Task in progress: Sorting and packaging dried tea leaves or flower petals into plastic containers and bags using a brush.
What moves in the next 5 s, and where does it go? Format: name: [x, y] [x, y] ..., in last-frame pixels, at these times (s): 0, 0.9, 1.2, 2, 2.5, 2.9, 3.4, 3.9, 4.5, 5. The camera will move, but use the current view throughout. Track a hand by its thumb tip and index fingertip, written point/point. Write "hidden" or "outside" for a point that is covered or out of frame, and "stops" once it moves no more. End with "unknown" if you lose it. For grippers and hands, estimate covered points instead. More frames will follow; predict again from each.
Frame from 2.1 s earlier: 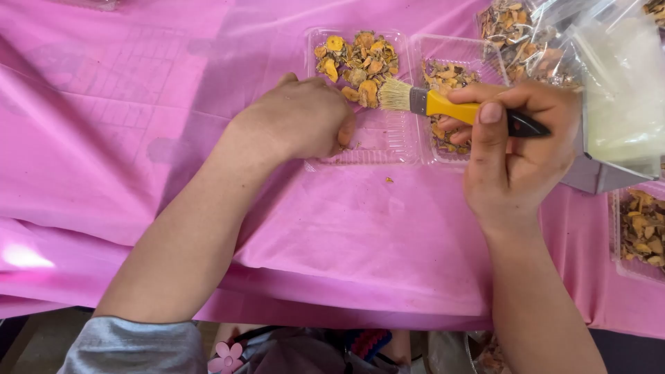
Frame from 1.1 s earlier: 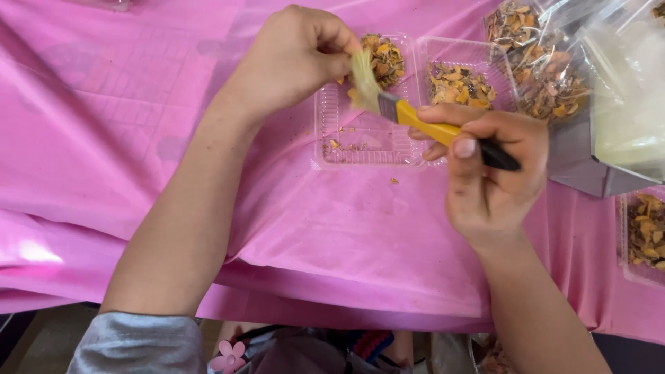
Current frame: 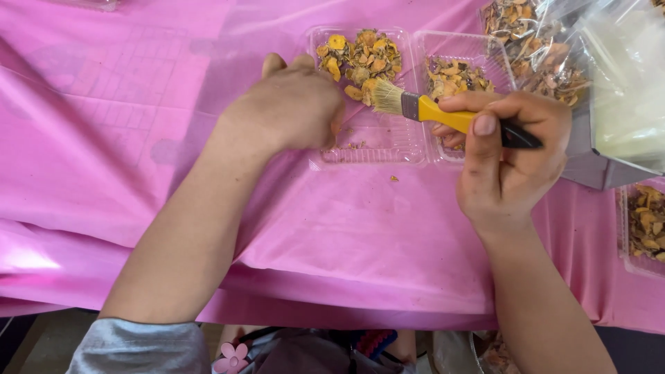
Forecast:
yellow-handled brush: [454, 115] [444, 127] [438, 127] [437, 126] [464, 118] [484, 115] [478, 115] [503, 103] [523, 94] [485, 60]
left hand: [310, 145]/[313, 143] [305, 120]/[312, 122] [311, 142]/[329, 148] [331, 146]/[333, 148] [353, 113]/[364, 112] [351, 102]/[359, 88] [344, 94]/[366, 55] [349, 62]/[360, 65] [320, 44]/[328, 46] [298, 68]/[315, 47]
right hand: [488, 119]/[499, 108] [473, 129]/[483, 115] [458, 124]/[454, 115] [455, 121]/[461, 115] [504, 113]/[516, 105] [548, 109]/[557, 103] [550, 124]/[547, 114] [555, 98]/[553, 92] [568, 102]/[565, 89] [474, 85]/[479, 71]

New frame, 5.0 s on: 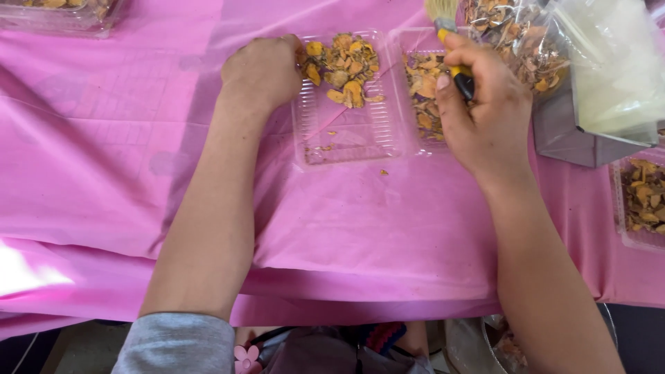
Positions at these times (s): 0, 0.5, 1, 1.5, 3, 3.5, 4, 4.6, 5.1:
yellow-handled brush: [453, 50] [423, 81] stops
small clear zip bag: hidden hidden hidden hidden hidden hidden hidden [404, 130] [396, 90]
left hand: [283, 74]/[298, 54] [267, 69]/[277, 61] [279, 70]/[287, 72] [271, 72]/[282, 71] [288, 46]/[304, 41] [292, 48]/[303, 49] [333, 38]/outside [457, 210]/[502, 100] [460, 139]/[463, 29]
right hand: [446, 75]/[449, 61] [429, 102]/[427, 88] [436, 92]/[428, 84] [340, 137]/[318, 133] [664, 55]/outside unknown

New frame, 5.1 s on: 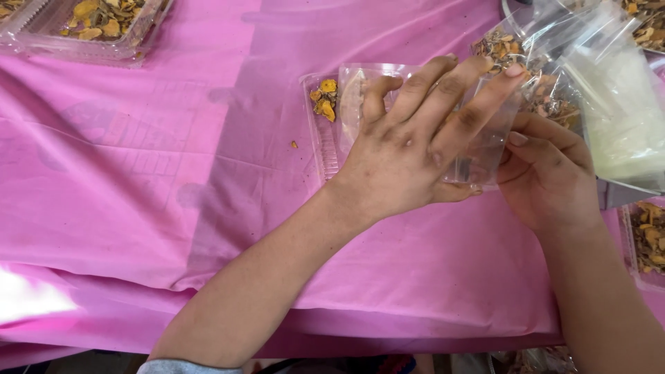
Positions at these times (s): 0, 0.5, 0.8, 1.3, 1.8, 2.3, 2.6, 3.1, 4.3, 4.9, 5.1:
small clear zip bag: [428, 127] [453, 129] [475, 129] [469, 138] [462, 135] [442, 120] [436, 116] [351, 29] [283, 97] [307, 87] [304, 86]
handful of dried orange slices: [364, 102] [364, 102] [364, 102] [364, 102] [364, 102] [364, 102] [364, 102] [364, 102] [368, 86] [388, 69] [386, 75]
left hand: [487, 174]/[509, 81] [470, 180]/[545, 134] [439, 115]/[509, 89] [455, 156]/[494, 96] [494, 142]/[519, 105] [500, 159]/[491, 74] [492, 145]/[510, 86] [418, 80]/outside [347, 128]/[322, 57] [378, 116]/[340, 42] [377, 113]/[336, 36]
right hand: [510, 139]/[490, 121] [497, 136]/[492, 112] [495, 144]/[492, 124] [492, 146]/[481, 126] [500, 133]/[503, 124] [479, 169]/[471, 128] [465, 190]/[455, 127] [492, 125]/[484, 84] [372, 92]/[355, 73] [382, 61]/[378, 38] [379, 66]/[371, 44]

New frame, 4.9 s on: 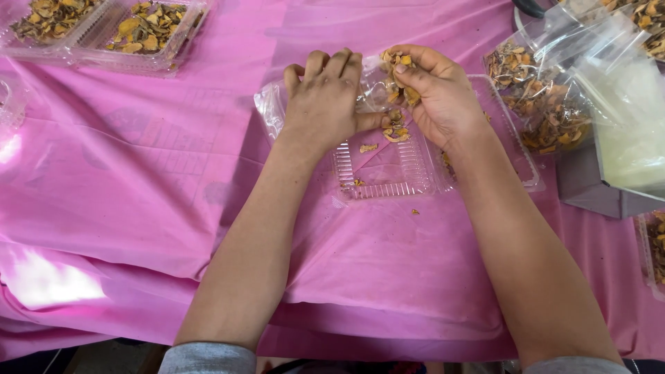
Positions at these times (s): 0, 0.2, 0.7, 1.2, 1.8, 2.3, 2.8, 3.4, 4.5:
small clear zip bag: [324, 96] [322, 94] [340, 100] [351, 100] [360, 89] [388, 66] [388, 56] [315, 76] [327, 89]
open clear clamshell container: [428, 133] [428, 133] [428, 133] [428, 133] [428, 133] [428, 133] [428, 133] [428, 133] [440, 140]
handful of dried orange slices: [401, 79] [399, 84] [404, 97] [410, 90] [410, 85] [386, 77] [379, 69] [305, 93] [318, 105]
left hand: [391, 123]/[356, 54] [390, 120]/[353, 49] [394, 132]/[375, 68] [404, 134]/[384, 67] [413, 127]/[390, 46] [436, 104]/[391, 13] [436, 89]/outside [319, 1]/[333, 38] [321, 20]/[322, 27]
right hand: [395, 72]/[393, 51] [393, 76]/[386, 56] [406, 84]/[398, 68] [424, 56]/[415, 49] [463, 15]/[449, 9] unknown

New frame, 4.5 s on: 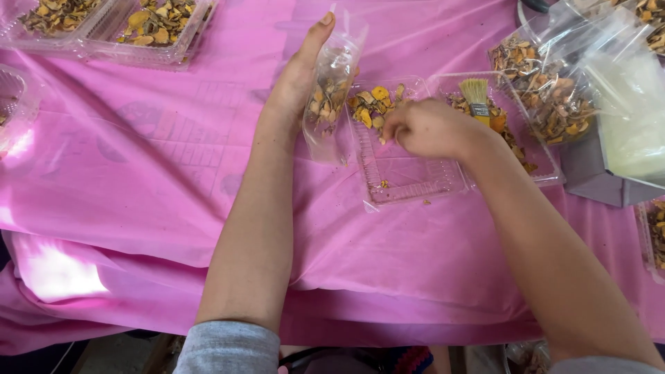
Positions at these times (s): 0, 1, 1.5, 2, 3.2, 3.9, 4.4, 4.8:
small clear zip bag: [332, 85] [331, 85] [329, 84] [340, 92] [342, 92] [391, 59] [375, 38] [322, 58]
handful of dried orange slices: [326, 101] [328, 99] hidden hidden hidden [383, 69] [367, 51] [318, 74]
handful of dried yellow and brown slices: [371, 105] [374, 106] [422, 75] [413, 77] [412, 93] [412, 60] [412, 33] [341, 33]
left hand: [330, 15]/[327, 22] [334, 8]/[360, 45] [395, 129]/[367, 39] [399, 127]/[374, 50] [394, 128]/[377, 54] [417, 93]/[386, 9] [407, 48]/[376, 35] outside/[318, 1]
right hand: [407, 132]/[385, 143] [374, 115]/[365, 99] [414, 84]/[399, 68] [406, 86]/[398, 52] [415, 99]/[393, 62] [437, 13]/outside unknown

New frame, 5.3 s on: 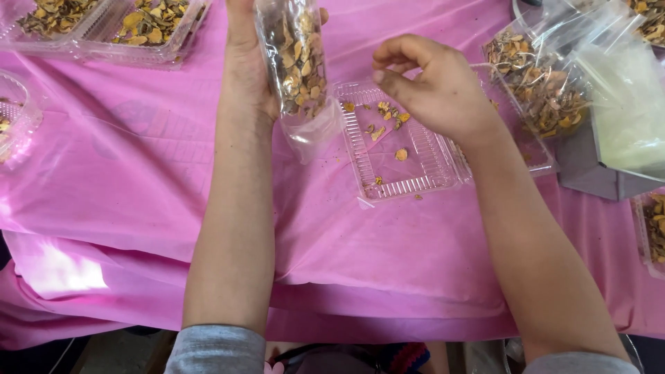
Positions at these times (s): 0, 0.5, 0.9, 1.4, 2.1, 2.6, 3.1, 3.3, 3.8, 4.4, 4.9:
small clear zip bag: [298, 64] [282, 42] [275, 34] [298, 43] [326, 61] [328, 68] [327, 68] [328, 67] [360, 58] [343, 54] [336, 65]
handful of dried orange slices: [301, 83] [291, 70] [285, 65] [301, 65] [323, 93] [322, 97] [323, 98] [322, 98] [340, 69] [333, 95] [330, 95]
handful of dried yellow and brown slices: [297, 48] [282, 35] [270, 31] [298, 39] [326, 74] [326, 76] [326, 76] [326, 75] hidden hidden [337, 75]
pinch of dried slice fragments: [388, 117] [388, 117] [388, 117] [388, 117] [388, 117] [374, 116] [370, 117] [371, 117] [449, 6] hidden hidden
left hand: outside/[304, 2] outside outside outside/[296, 1] [323, 18]/[343, 60] [325, 23]/[339, 62] [325, 21]/[338, 62] [321, 19]/[337, 66] [374, 97]/[351, 16] [366, 55]/[335, 14] [349, 37]/[340, 61]
right hand: [375, 80]/[371, 60] [284, 123]/[321, 26] [278, 125]/[315, 10] [364, 105]/[365, 38] [396, 98]/[389, 102] [387, 107]/[372, 104] [371, 131]/[353, 115] [377, 123]/[358, 120] [427, 30]/[424, 7] [433, 25]/[429, 12] [385, 137]/[374, 116]

